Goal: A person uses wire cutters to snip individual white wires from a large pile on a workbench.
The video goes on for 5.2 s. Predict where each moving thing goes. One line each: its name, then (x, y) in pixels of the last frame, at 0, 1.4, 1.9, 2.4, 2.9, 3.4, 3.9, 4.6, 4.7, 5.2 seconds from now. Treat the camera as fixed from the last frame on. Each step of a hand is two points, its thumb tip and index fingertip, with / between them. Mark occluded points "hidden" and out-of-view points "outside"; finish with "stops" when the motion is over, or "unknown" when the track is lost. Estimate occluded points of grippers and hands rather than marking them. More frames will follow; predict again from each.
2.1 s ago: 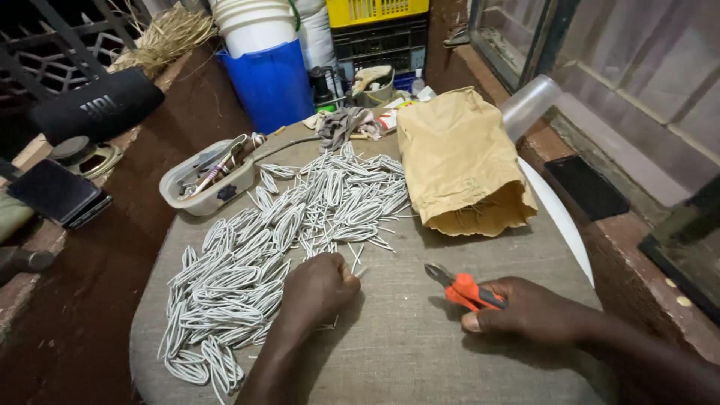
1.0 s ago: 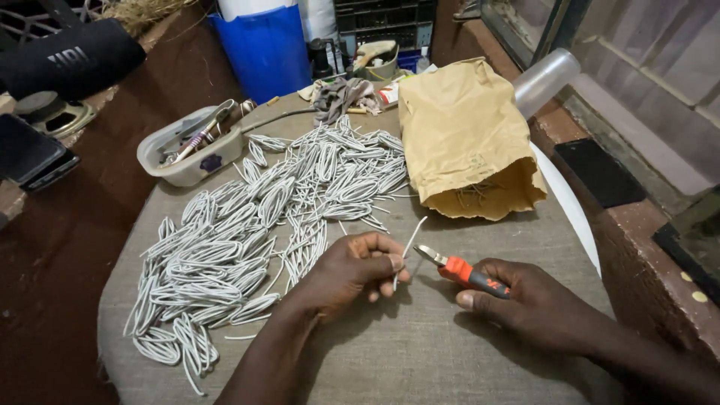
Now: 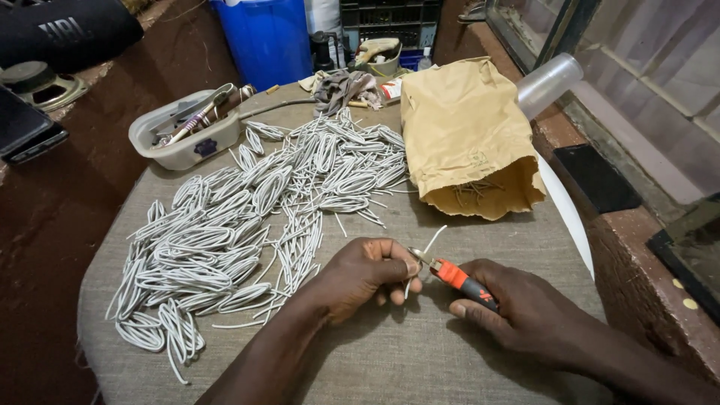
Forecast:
orange-handled wire cutters: (453, 277) (462, 287) (458, 286) (464, 288) (459, 292) (456, 289) (454, 287) (455, 284) (458, 279) (457, 269)
short white wire: (423, 256) (449, 267) (434, 267) (441, 261) (428, 285) (414, 314) stops
short white wire: hidden hidden hidden hidden hidden hidden hidden (340, 217) (340, 223) (411, 245)
left hand: (416, 269)/(414, 270) (433, 280)/(435, 294) (427, 284)/(415, 311) (427, 286)/(427, 303) (327, 231)/(341, 228) (338, 268)/(352, 295) (351, 218)/(336, 227) (345, 243)/(335, 253) (315, 233)/(318, 246) (400, 259)/(399, 265)
right hand: (455, 307)/(454, 291) (447, 302)/(444, 278) (443, 299)/(457, 294) (444, 313)/(456, 316) (457, 308)/(448, 277) (478, 305)/(456, 247) (481, 301)/(452, 257) (468, 305)/(453, 258) (469, 300)/(458, 264) (466, 288)/(484, 283)

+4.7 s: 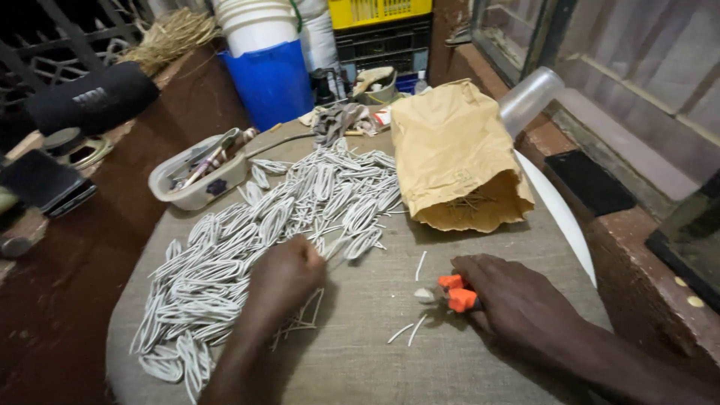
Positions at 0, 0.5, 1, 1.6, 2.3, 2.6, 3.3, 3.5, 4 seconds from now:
orange-handled wire cutters: (457, 294) (456, 283) (456, 285) (458, 290) (456, 290) (456, 306) (461, 312) stops
short white wire: (334, 247) (399, 263) (415, 270) (416, 270) (410, 274) (420, 291) (404, 326) stops
left hand: (315, 258)/(318, 270) (395, 277)/(395, 283) (410, 285)/(411, 289) (418, 294)/(418, 300) (411, 293)/(420, 322) (372, 295)/(378, 321) (325, 313)/(340, 324) (343, 284)/(336, 311) (315, 317)/(334, 317)
right hand: (469, 313)/(456, 278) (466, 302)/(484, 296) (455, 305)/(484, 306) (453, 317)/(457, 300) (440, 312)/(462, 314) (462, 323)/(441, 297) (493, 334)/(453, 297) stops

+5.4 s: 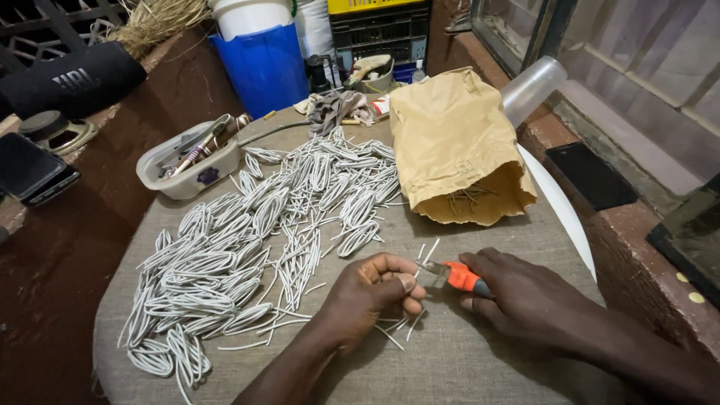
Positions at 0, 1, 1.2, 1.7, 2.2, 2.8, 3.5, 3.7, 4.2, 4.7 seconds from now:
orange-handled wire cutters: (460, 277) (456, 282) (455, 281) (454, 278) (454, 284) (456, 296) (453, 305) (453, 298) (460, 317) (449, 281)
short white wire: hidden hidden hidden hidden hidden (331, 265) (368, 269) (374, 267) (383, 264) (410, 270)
left hand: (414, 281)/(416, 274) (419, 289)/(426, 309) (417, 288)/(433, 306) (429, 287)/(437, 301) (320, 273)/(328, 264) (322, 280)/(319, 289) (362, 286)/(363, 286) (374, 285)/(372, 284) (382, 286)/(380, 283) (400, 293)/(403, 289)
right hand: (465, 305)/(459, 264) (451, 301)/(448, 285) (467, 303)/(456, 278) (449, 296)/(454, 289) (467, 303)/(443, 265) (466, 310)/(477, 303) (456, 332)/(499, 321) (461, 322)/(487, 311) (479, 345)/(478, 327) (453, 305)/(467, 295)

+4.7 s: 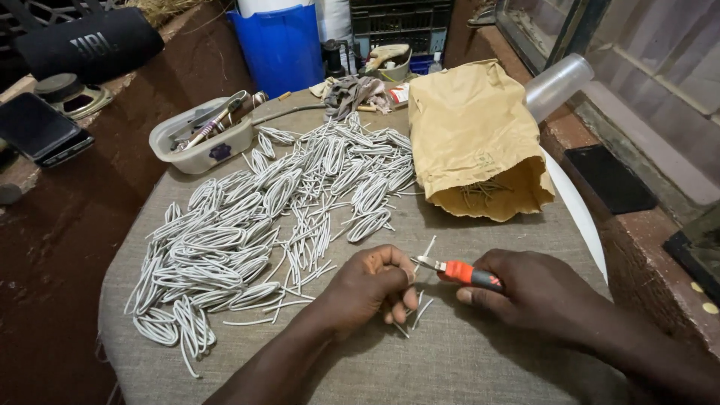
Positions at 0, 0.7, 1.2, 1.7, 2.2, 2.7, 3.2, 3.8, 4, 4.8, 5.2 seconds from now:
orange-handled wire cutters: (459, 272) (451, 274) (459, 276) (459, 275) (456, 272) (458, 274) (456, 276) (470, 283) (459, 288) (451, 265) (450, 267)
short white wire: hidden hidden hidden hidden hidden hidden hidden hidden (321, 275) (396, 250) (421, 245)
left hand: (411, 280)/(415, 276) (411, 274)/(410, 274) (429, 276)/(441, 290) (424, 274)/(435, 291) (421, 275)/(418, 287) (422, 272)/(434, 295) (426, 276)/(439, 302) (303, 285)/(296, 284) (293, 286)/(303, 291) (385, 252)/(394, 243) (410, 255)/(401, 242)
right hand: (462, 296)/(476, 288) (447, 298)/(468, 290) (443, 299)/(438, 268) (439, 290)/(451, 292) (454, 288)/(454, 270) (448, 298)/(450, 288) (471, 308)/(432, 275) (479, 302)/(476, 306) (473, 310)/(483, 308) (456, 290)/(479, 298) (453, 290)/(475, 298)

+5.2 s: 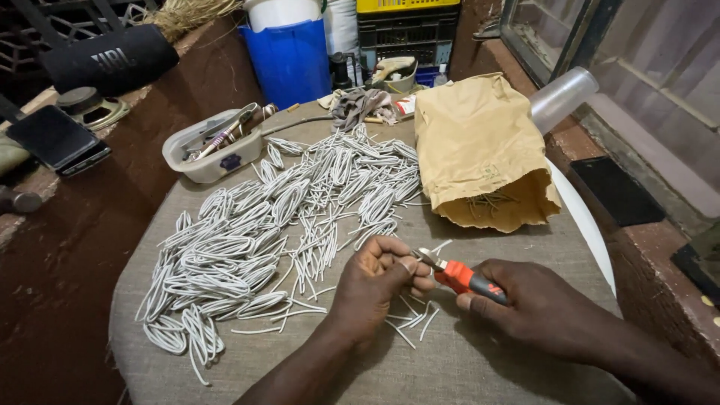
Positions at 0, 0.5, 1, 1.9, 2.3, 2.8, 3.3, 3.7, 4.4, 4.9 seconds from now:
orange-handled wire cutters: (457, 277) (455, 278) (454, 280) (471, 281) (464, 300) (464, 305) (464, 280) (462, 277) (464, 272) (459, 277)
short white wire: (428, 254) (428, 256) (427, 256) (446, 251) (442, 270) (442, 270) hidden hidden hidden hidden
short white wire: hidden hidden hidden hidden hidden hidden (368, 262) (357, 251) (429, 244) (431, 251)
left hand: (417, 264)/(408, 251) (415, 267)/(411, 260) (416, 272)/(407, 269) (431, 287)/(433, 294) (314, 254)/(325, 248) (302, 258)/(295, 277) (366, 257)/(366, 267) (354, 254)/(359, 231) (420, 277)/(426, 273) (423, 282)/(426, 282)
right hand: (460, 299)/(482, 308) (460, 304)/(479, 312) (457, 306)/(472, 305) (460, 311)/(454, 308) (471, 329)/(488, 318) (478, 332)/(474, 321) (472, 307)/(458, 272) (469, 306)/(462, 263) (465, 299)/(449, 269) (462, 303)/(451, 260)

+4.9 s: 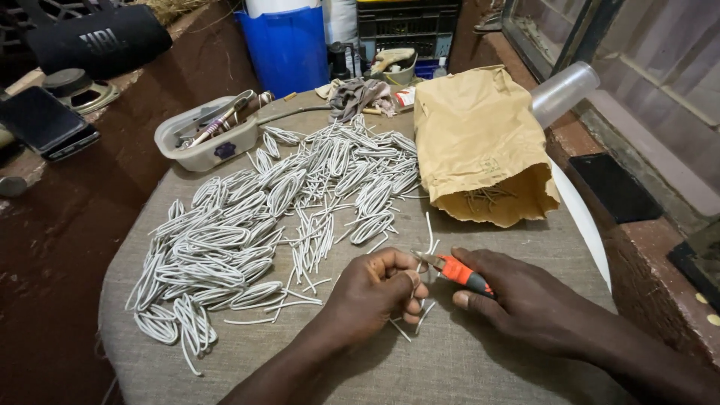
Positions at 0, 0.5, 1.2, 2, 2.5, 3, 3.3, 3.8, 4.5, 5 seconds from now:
orange-handled wire cutters: (456, 271) (459, 278) (468, 286) (479, 291) (472, 269) (467, 276) (461, 276) (461, 280) stops
short white wire: (378, 243) (378, 243) (378, 243) (375, 246) (418, 247) (422, 257) (428, 260) stops
left hand: (420, 276)/(423, 276) (426, 272)/(425, 297) (422, 292)/(425, 305) (369, 262)/(363, 269) (407, 267)/(406, 267) (408, 280)/(412, 277) (420, 285)/(419, 280) (423, 285)/(421, 286) (426, 274)/(423, 285) (431, 299)/(430, 307)
right hand: (459, 297)/(448, 255) (445, 305)/(438, 276) (469, 314)/(464, 314) (501, 316)/(467, 300) (483, 295)/(456, 269) (476, 304)/(455, 269) (469, 303)/(449, 266) (459, 303)/(453, 290) (444, 293)/(457, 299) (440, 303)/(452, 303)

